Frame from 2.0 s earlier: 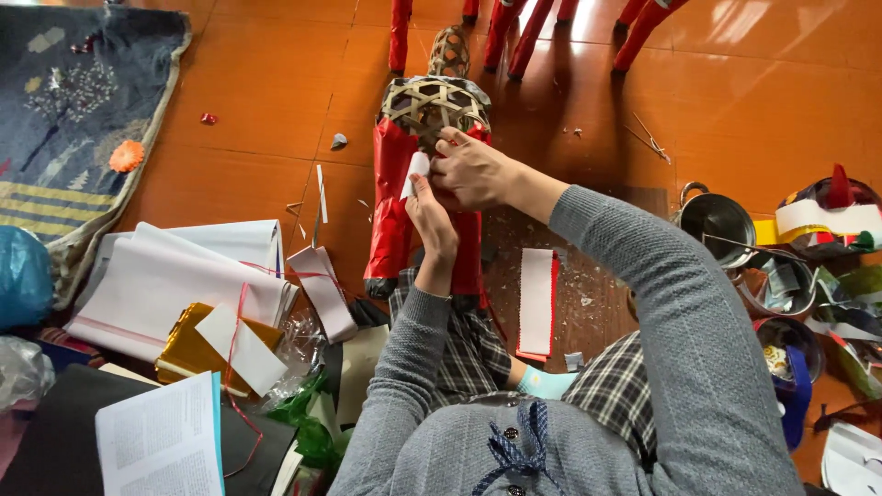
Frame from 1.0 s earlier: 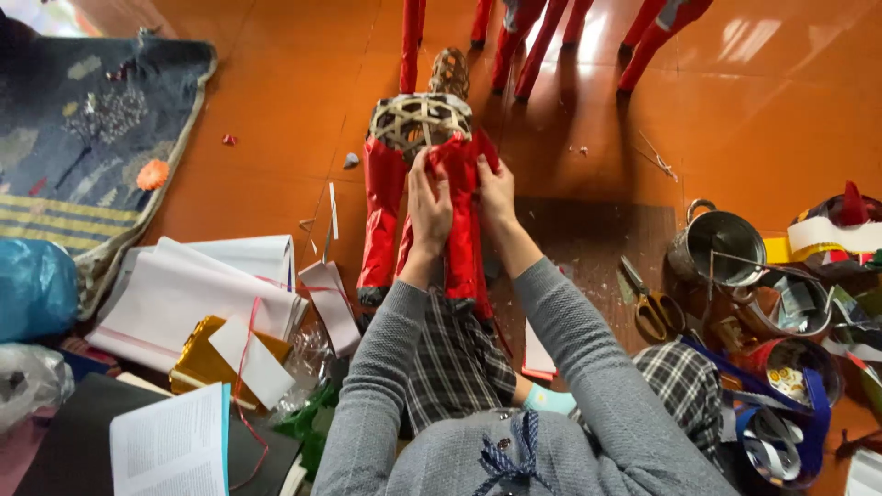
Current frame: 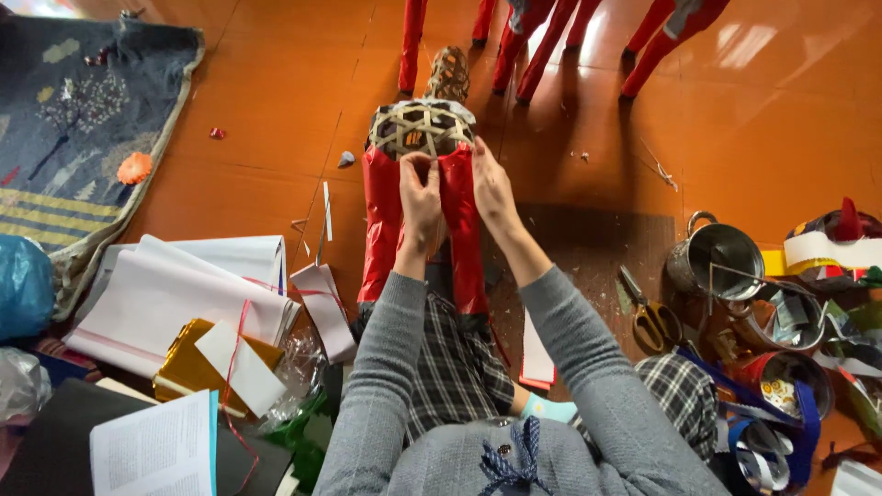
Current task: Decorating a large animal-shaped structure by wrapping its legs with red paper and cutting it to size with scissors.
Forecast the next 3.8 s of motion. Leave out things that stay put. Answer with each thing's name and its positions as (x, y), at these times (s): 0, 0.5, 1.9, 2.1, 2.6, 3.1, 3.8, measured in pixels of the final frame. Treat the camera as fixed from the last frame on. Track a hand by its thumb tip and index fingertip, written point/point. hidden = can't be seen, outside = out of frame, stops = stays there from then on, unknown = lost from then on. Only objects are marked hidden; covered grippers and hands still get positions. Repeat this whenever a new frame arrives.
red paper strip with white back: (536, 351) (536, 351) (545, 310) (550, 310) (543, 326) (536, 340) (535, 348)
thin wooden glue stick: (711, 287) (711, 287) (711, 287) (711, 287) (711, 287) (704, 298) (681, 297)
left hand: (432, 160)/(429, 159) (380, 217)/(355, 191) (504, 350)/(503, 343) (507, 345)/(499, 339) (523, 365)/(519, 345) (512, 360)/(523, 348) (518, 361)/(525, 356)
right hand: (483, 141)/(473, 135) (489, 212)/(488, 198) (522, 374)/(531, 350) (520, 358)/(526, 350) (545, 351)/(543, 341) (692, 302)/(706, 289) (666, 325)/(679, 311)

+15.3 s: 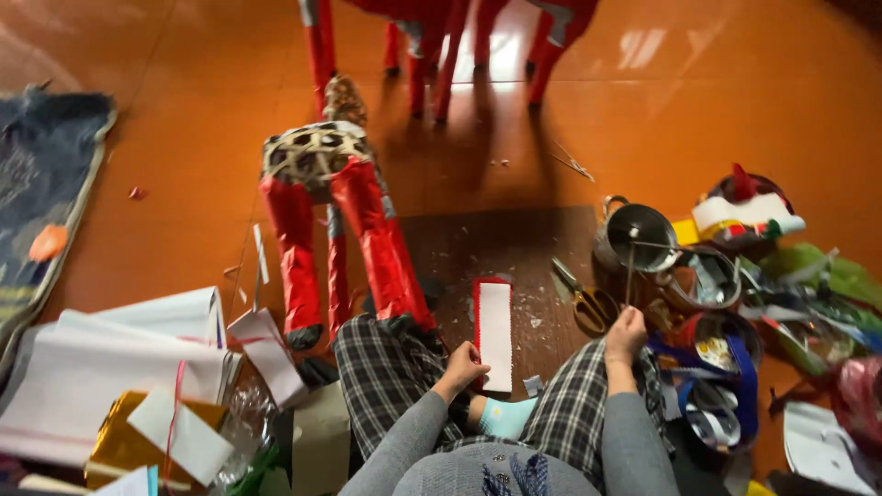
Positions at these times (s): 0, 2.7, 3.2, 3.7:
thin wooden glue stick: (630, 276) hidden hidden (628, 254)
left hand: (490, 368)/(480, 356) (476, 351)/(478, 343) (471, 336)/(471, 343) (476, 358)/(476, 340)

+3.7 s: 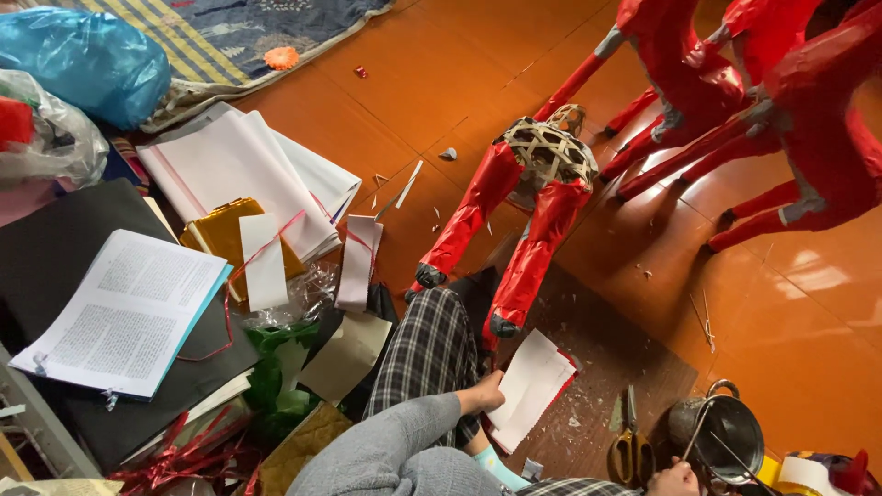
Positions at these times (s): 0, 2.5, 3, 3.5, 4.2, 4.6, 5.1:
red paper strip with white back: (524, 378) (527, 362) (523, 364) (523, 361) (525, 374) (523, 372) (521, 359)
thin wooden glue stick: (695, 434) hidden hidden hidden (567, 366) (566, 362) (535, 412)
left hand: (499, 398)/(508, 384) (502, 379)/(506, 369) (495, 375)/(505, 371) (517, 385)/(512, 370) (512, 393)/(510, 382) (507, 398)/(506, 397) (508, 378)/(510, 378)

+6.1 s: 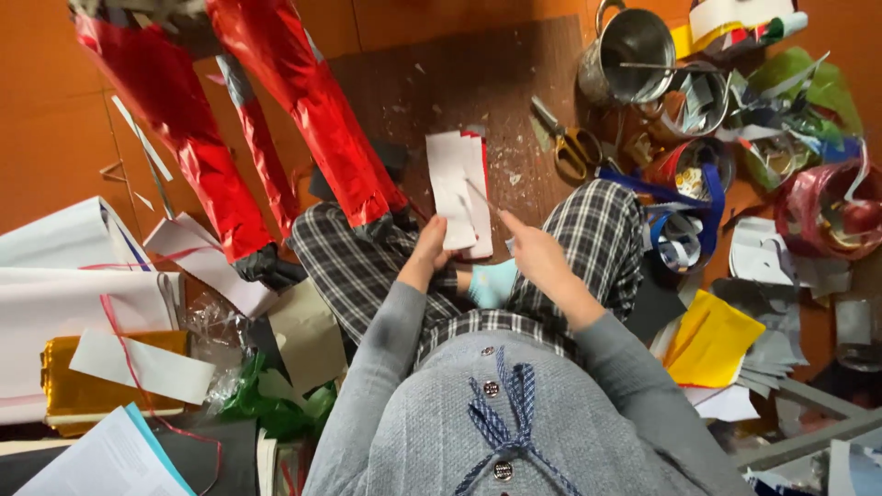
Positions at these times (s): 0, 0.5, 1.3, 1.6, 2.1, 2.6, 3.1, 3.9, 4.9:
red paper strip with white back: (449, 189) (454, 199) (461, 199) (442, 153) (464, 188) (475, 196) (474, 215) (421, 218) (219, 56)
thin wooden glue stick: (482, 197) (458, 173) (507, 145) (497, 203) (643, 63) (635, 106) stops
left hand: (446, 212)/(451, 209) (454, 221)/(454, 217) (457, 214)/(460, 206) (427, 156)/(434, 141) (446, 185)/(451, 179) (460, 186)/(466, 177) (485, 237)/(476, 209) (331, 263)/(334, 257) (114, 95)/(132, 101)
right hand: (518, 243)/(503, 213) (483, 211)/(470, 192) (529, 194)/(523, 170) (534, 243)/(524, 219) (651, 90)/(654, 90) (497, 232)/(488, 223) (491, 231)/(497, 227) (481, 201)/(479, 190) outside/(302, 23)

